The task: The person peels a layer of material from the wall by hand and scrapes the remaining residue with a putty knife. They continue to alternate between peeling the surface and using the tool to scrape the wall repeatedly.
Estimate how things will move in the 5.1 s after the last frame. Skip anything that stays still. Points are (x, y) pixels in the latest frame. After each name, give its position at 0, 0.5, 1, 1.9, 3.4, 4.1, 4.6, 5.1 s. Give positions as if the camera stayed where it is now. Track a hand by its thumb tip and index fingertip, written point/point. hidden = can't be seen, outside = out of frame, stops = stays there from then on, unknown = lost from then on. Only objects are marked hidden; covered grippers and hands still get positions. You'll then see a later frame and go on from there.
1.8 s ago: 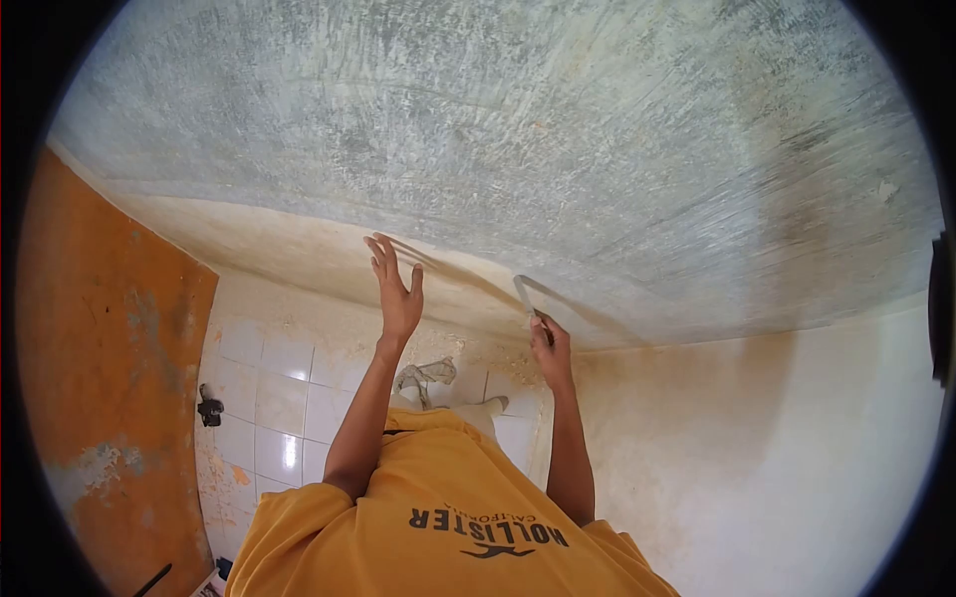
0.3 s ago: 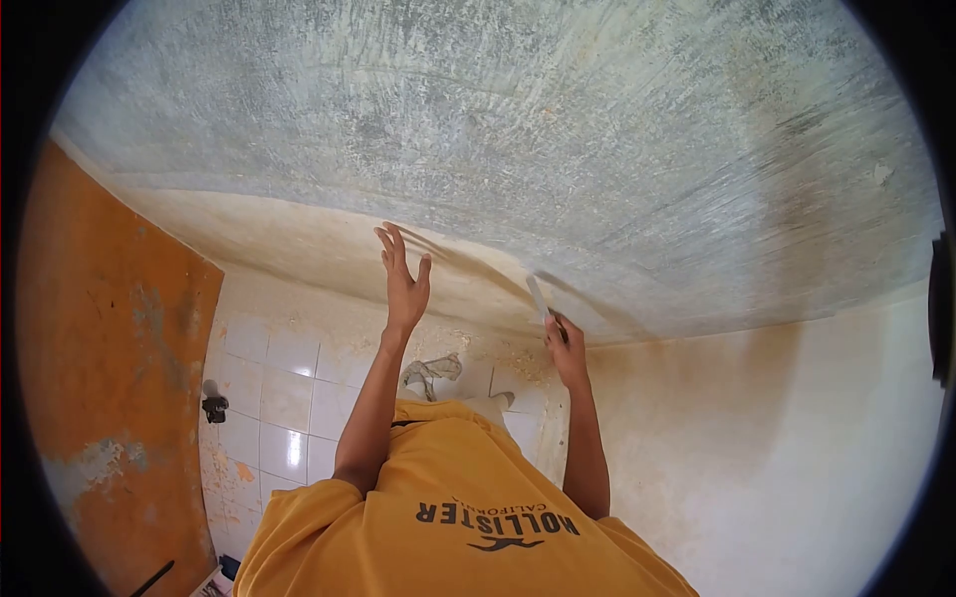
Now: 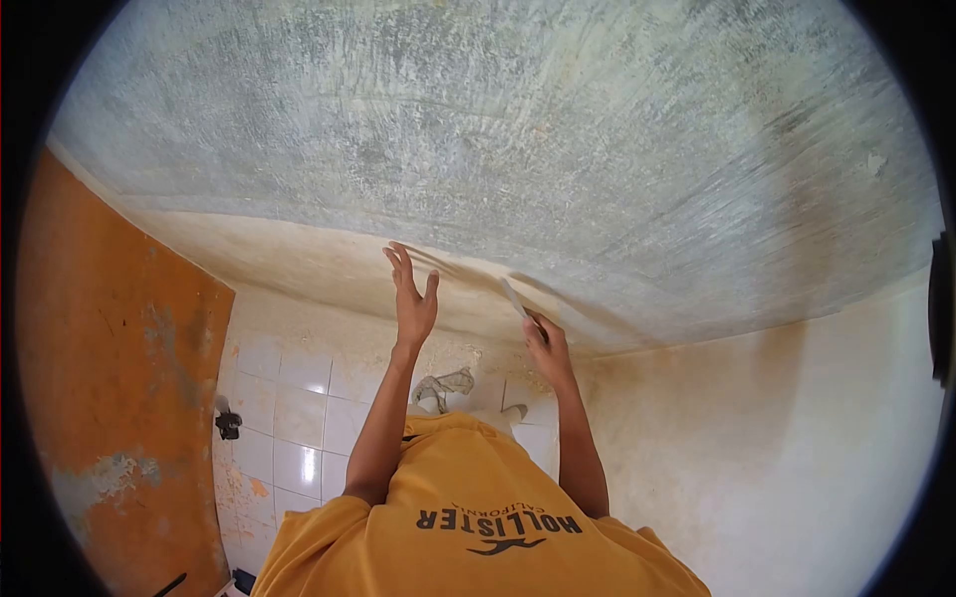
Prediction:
putty knife with green handle: (526, 315) (550, 331) (520, 311) (537, 313) (521, 300) (548, 309) (537, 308) (554, 315)
right hand: (525, 321)/(521, 313) (553, 340)/(546, 341) (519, 320)/(518, 309) (536, 323)/(534, 312) (523, 308)/(517, 302) (551, 316)/(547, 309) (541, 315)/(541, 307) (550, 321)/(545, 314)

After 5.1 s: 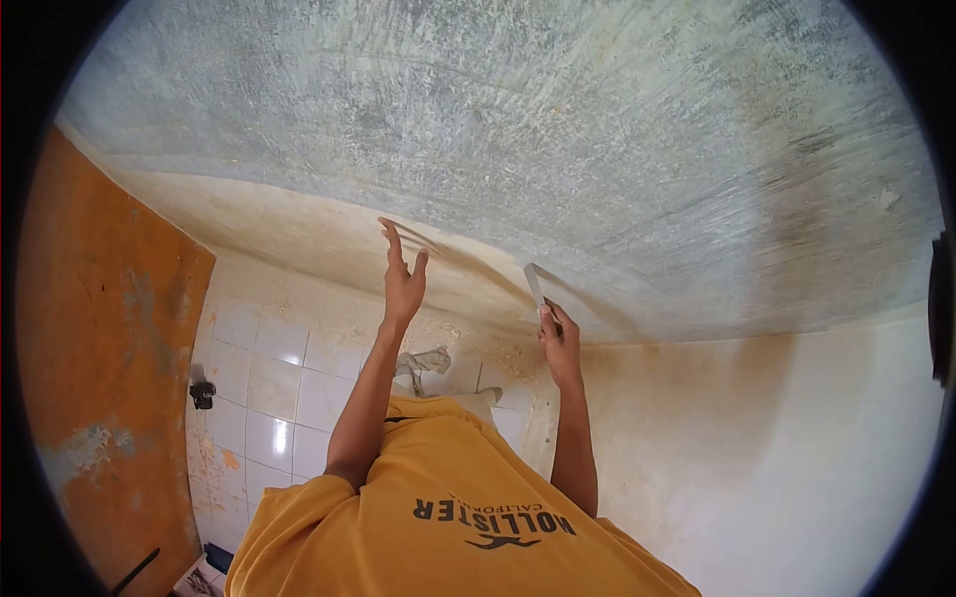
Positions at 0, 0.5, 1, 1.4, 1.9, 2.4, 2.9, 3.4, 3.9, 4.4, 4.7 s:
putty knife with green handle: (542, 303) (538, 302) (534, 299) (524, 309) (545, 333) (531, 344) (528, 313) (485, 299) (493, 286) stops
left hand: (424, 248)/(380, 218) (422, 251)/(383, 218) (431, 259)/(399, 225) (453, 276)/(425, 238) (420, 308)/(389, 274) (392, 358)/(364, 331) (359, 308)/(344, 272) (348, 256)/(337, 220) (392, 268)/(369, 229) (394, 233)/(365, 201) (399, 236)/(366, 203)
right hand: (538, 309)/(534, 300) (538, 309)/(536, 298) (535, 303)/(531, 294) (524, 316)/(522, 305) (541, 341)/(549, 317) (533, 357)/(528, 341) (525, 319)/(524, 307) (489, 295)/(481, 299) (491, 282)/(484, 285) (487, 282)/(483, 275) (489, 281)/(486, 283)

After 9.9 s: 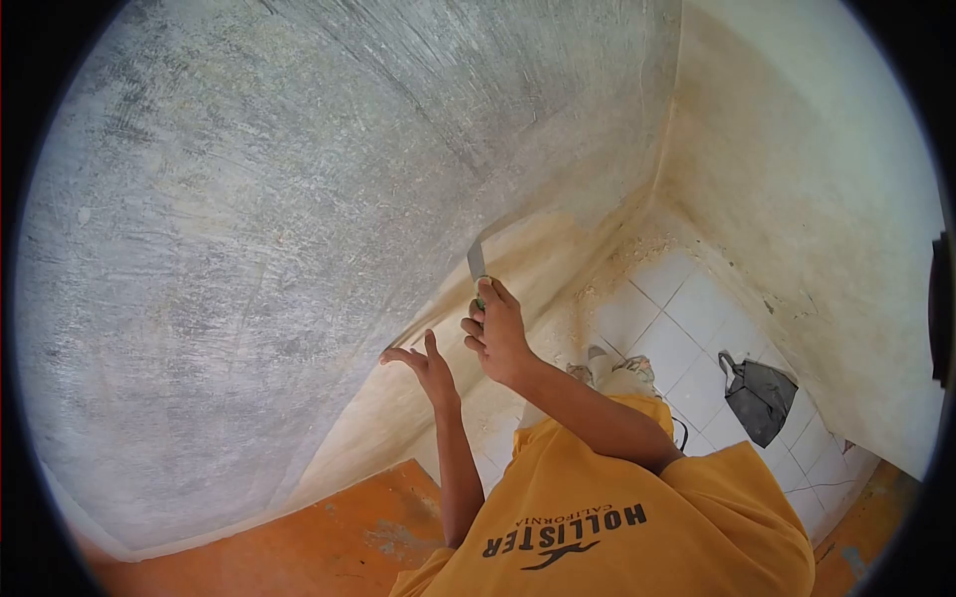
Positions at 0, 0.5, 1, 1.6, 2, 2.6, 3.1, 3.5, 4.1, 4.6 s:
putty knife with green handle: (481, 279) (481, 280) (487, 279) (473, 294) (490, 271) (483, 276) (488, 275) (491, 273) (499, 272) (504, 268)
right hand: (482, 279)/(479, 290) (485, 280)/(483, 292) (484, 280)/(483, 296) (471, 296)/(466, 308) (487, 273)/(488, 261) (482, 278)/(475, 268) (487, 280)/(479, 267) (484, 278)/(477, 269) (496, 270)/(490, 270) (503, 270)/(495, 264)

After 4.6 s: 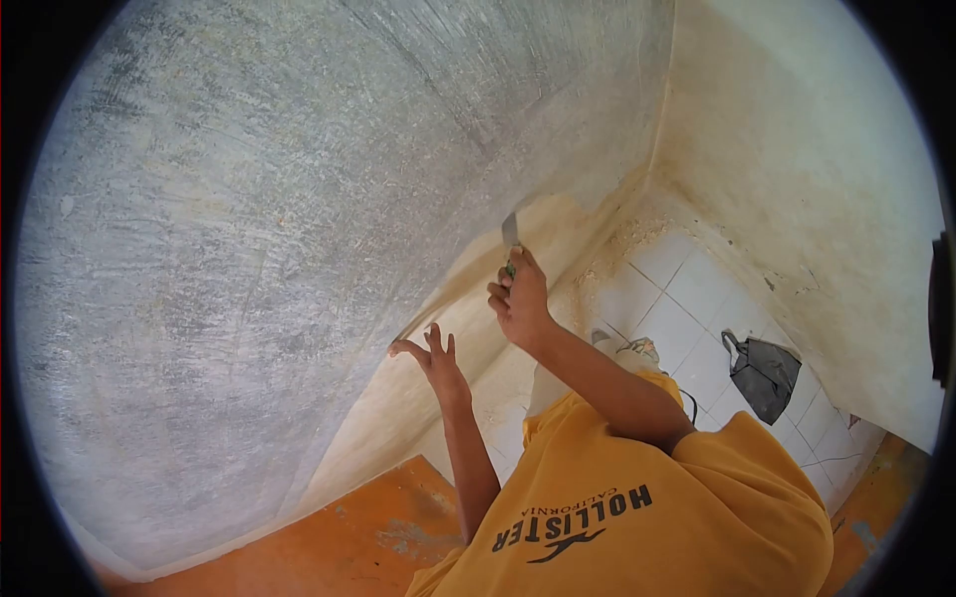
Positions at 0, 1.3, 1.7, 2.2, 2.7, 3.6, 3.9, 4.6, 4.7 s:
putty knife with green handle: (514, 249) (504, 253) (518, 248) (520, 231) (514, 236) (494, 247) (488, 259) (499, 238) (496, 246)
left hand: (435, 329)/(388, 341) (429, 327)/(390, 343) (429, 327)/(389, 344) (429, 322)/(389, 344) (432, 320)/(385, 345) (416, 376)/(377, 369) (422, 386)/(391, 374) (463, 388)/(445, 374) (472, 373)/(454, 362)
right hand: (513, 251)/(505, 246) (502, 256)/(494, 252) (514, 262)/(512, 244) (529, 236)/(519, 224) (521, 245)/(514, 232) (499, 253)/(491, 237) (492, 267)/(489, 252) (506, 249)/(494, 232) (508, 256)/(499, 238)

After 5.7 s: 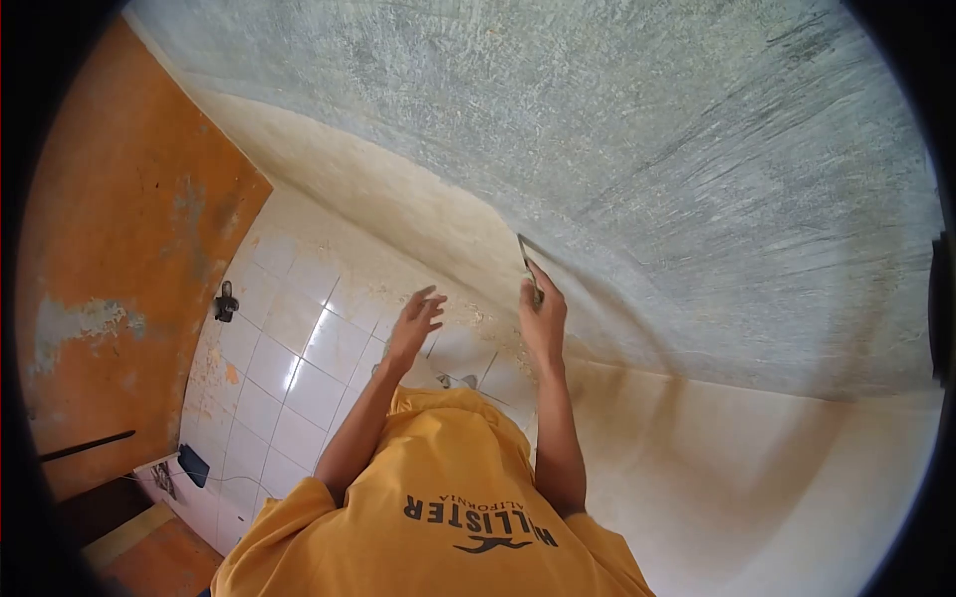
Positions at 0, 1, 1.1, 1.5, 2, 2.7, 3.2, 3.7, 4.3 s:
left hand: (434, 298)/(435, 287) (419, 254)/(430, 251) (422, 255)/(433, 253) (428, 256)/(438, 255) (414, 257)/(424, 255) (421, 255)/(431, 254) (432, 253)/(441, 252) (444, 262)/(454, 261) (475, 294)/(483, 293)
right hand: (529, 281)/(532, 261) (516, 275)/(522, 252) (512, 274)/(518, 253) (511, 271)/(519, 251) (515, 278)/(523, 258) (524, 281)/(533, 264) (522, 278)/(531, 261) (525, 282)/(531, 267) (533, 289)/(539, 277)

